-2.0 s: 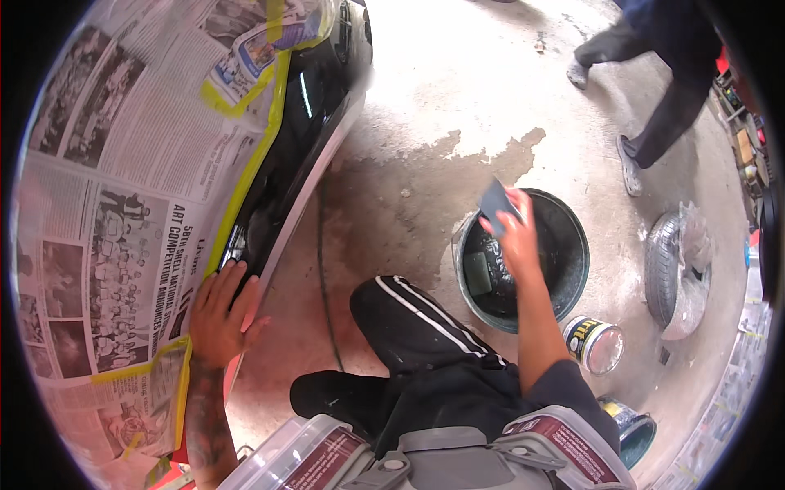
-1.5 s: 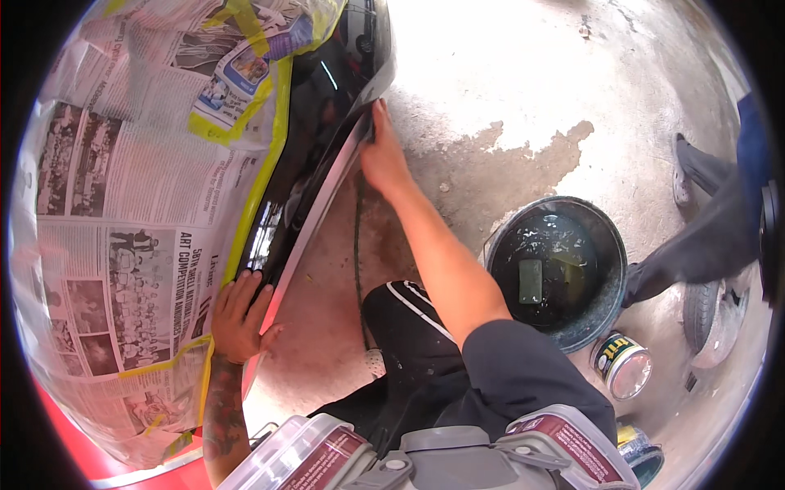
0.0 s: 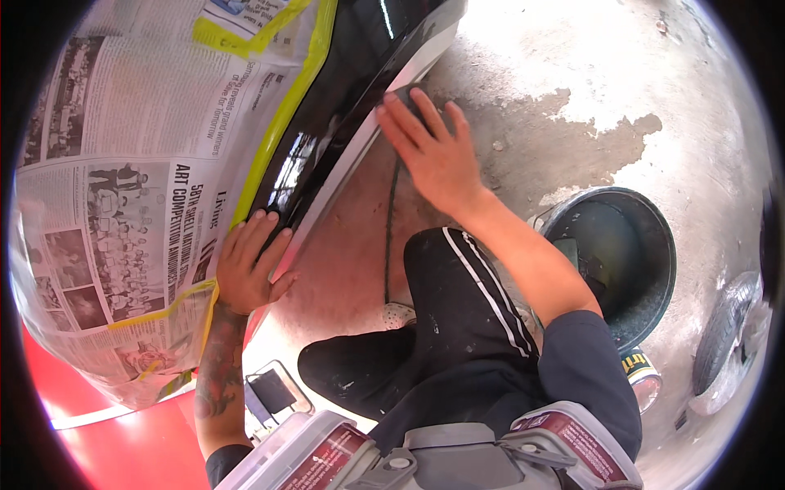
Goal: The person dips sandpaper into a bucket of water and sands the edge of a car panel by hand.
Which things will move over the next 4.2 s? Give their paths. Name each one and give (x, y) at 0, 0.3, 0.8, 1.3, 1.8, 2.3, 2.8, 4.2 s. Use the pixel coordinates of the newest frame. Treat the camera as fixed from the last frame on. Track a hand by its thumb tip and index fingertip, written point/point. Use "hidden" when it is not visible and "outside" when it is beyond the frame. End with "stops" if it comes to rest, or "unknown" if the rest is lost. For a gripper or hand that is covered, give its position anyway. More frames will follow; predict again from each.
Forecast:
dark gray sandpaper piece: (408, 105) (427, 67) (394, 109) (352, 191) (360, 166) (391, 132) (390, 127) (421, 58)
right hand: (411, 150)/(389, 118) (429, 112)/(392, 88) (401, 141)/(369, 124) (362, 215)/(329, 207) (366, 197)/(342, 181) (387, 177)/(363, 159) (403, 148)/(371, 131) (409, 64)/(439, 41)

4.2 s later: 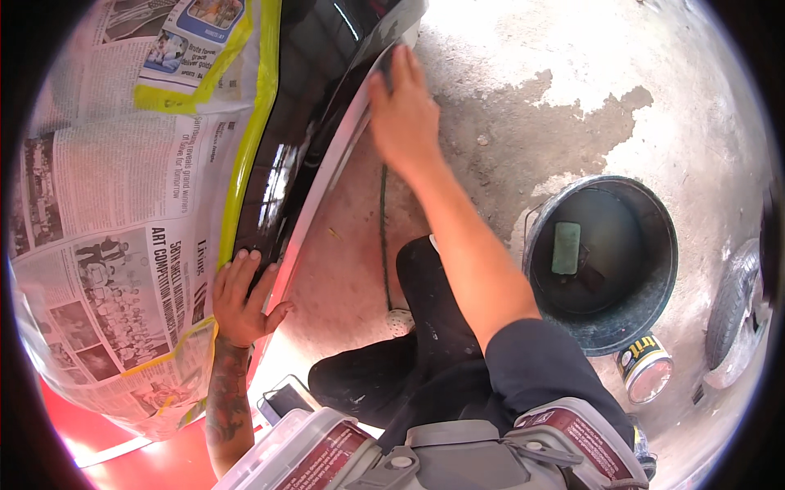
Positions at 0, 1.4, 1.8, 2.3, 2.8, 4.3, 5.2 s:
dark gray sandpaper piece: (384, 67) (372, 85) (372, 87) (408, 53) (374, 81) (402, 100) (391, 104)
right hand: (371, 76)/(401, 46) (384, 104)/(393, 48) (390, 98)/(403, 39) (405, 81)/(420, 32) (384, 107)/(397, 48) (406, 121)/(388, 69) (406, 101)/(373, 89)

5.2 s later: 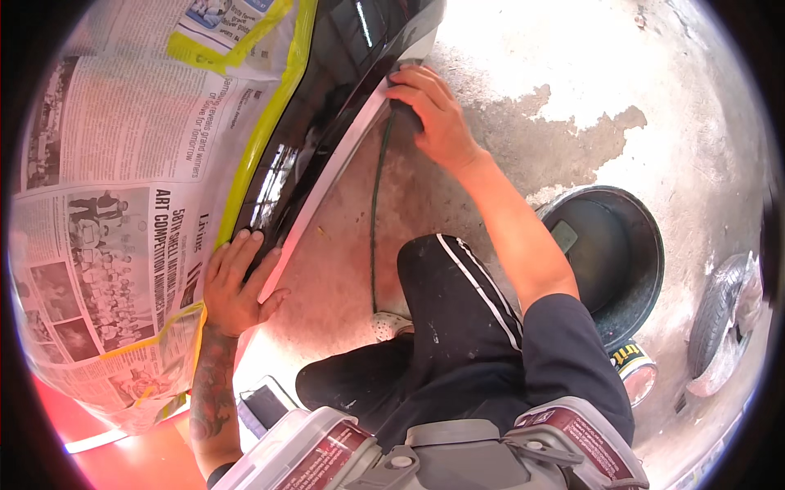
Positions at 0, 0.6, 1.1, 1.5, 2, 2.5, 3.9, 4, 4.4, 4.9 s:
dark gray sandpaper piece: (405, 100) (405, 94) (427, 64) (430, 54) (469, 67) hidden (403, 84) (401, 85) (413, 68) (414, 73)
right hand: (418, 100)/(392, 84) (417, 101)/(409, 56) (426, 91)/(431, 40) (429, 80)/(437, 36) (480, 67)/(486, 41) (580, 250)/(579, 248) (398, 105)/(415, 56) (395, 105)/(418, 53) (399, 107)/(419, 51) (414, 100)/(420, 48)

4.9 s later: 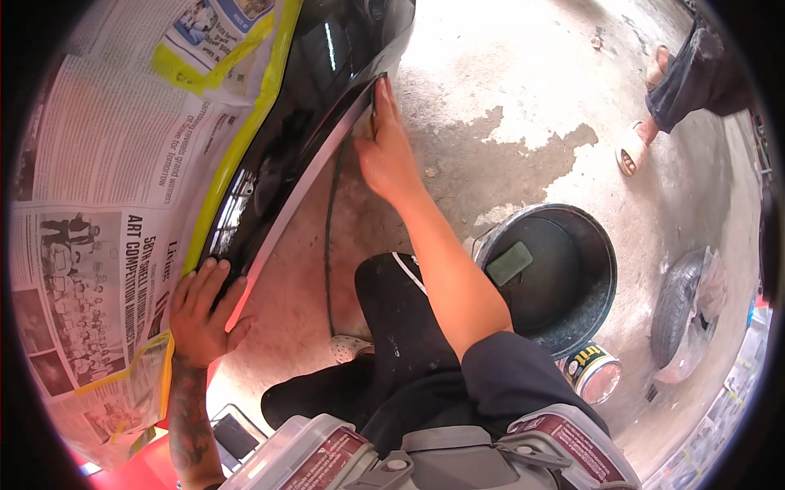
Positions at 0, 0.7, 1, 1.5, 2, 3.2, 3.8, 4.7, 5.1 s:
dark gray sandpaper piece: (375, 100) (400, 74) (358, 134) (364, 131) (372, 118) (440, 155) (446, 151) (371, 106) (369, 115)
right hand: (373, 128)/(383, 76) (392, 86)/(405, 48) (358, 143)/(360, 90) (376, 147)/(344, 120) (378, 134)/(362, 91) (451, 139)/(461, 140) (462, 131)/(452, 126) (359, 138)/(362, 96) (366, 135)/(363, 92)

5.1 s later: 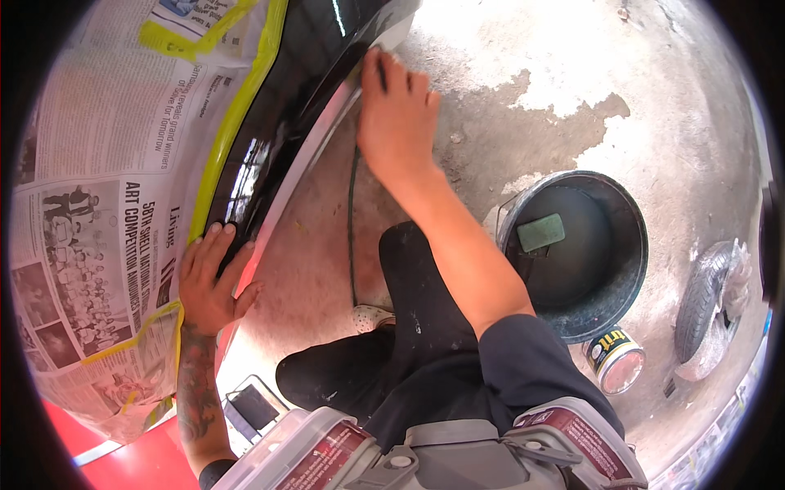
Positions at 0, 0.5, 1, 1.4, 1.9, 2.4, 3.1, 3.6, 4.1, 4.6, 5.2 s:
dark gray sandpaper piece: (381, 73) (393, 54) (394, 53) (392, 61) (399, 46) (400, 35) (438, 37) (397, 49) (408, 42) (391, 52) (398, 48)
right hand: (379, 94)/(374, 51) (384, 87)/(386, 46) (387, 70)/(398, 33) (378, 93)/(374, 52) (384, 83)/(390, 42) (379, 79)/(392, 42) (413, 67)/(421, 29) (392, 82)/(381, 44) (397, 84)/(381, 42) (391, 83)/(370, 53) (395, 81)/(378, 47)

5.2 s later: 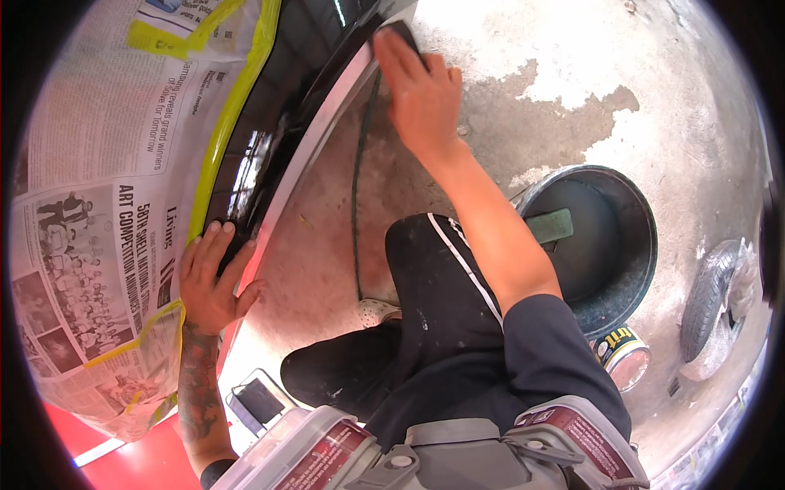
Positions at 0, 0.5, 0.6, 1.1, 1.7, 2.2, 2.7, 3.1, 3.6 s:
dark gray sandpaper piece: (401, 38) (396, 44) (408, 31) (400, 34) (393, 41) (400, 40) (397, 49) (425, 62) (407, 54)
right hand: (398, 72)/(380, 37) (401, 81)/(375, 36) (399, 76)/(380, 35) (393, 77)/(379, 36) (380, 82)/(370, 47) (392, 75)/(385, 37) (389, 76)/(383, 38) (420, 73)/(428, 32) (404, 86)/(378, 36)

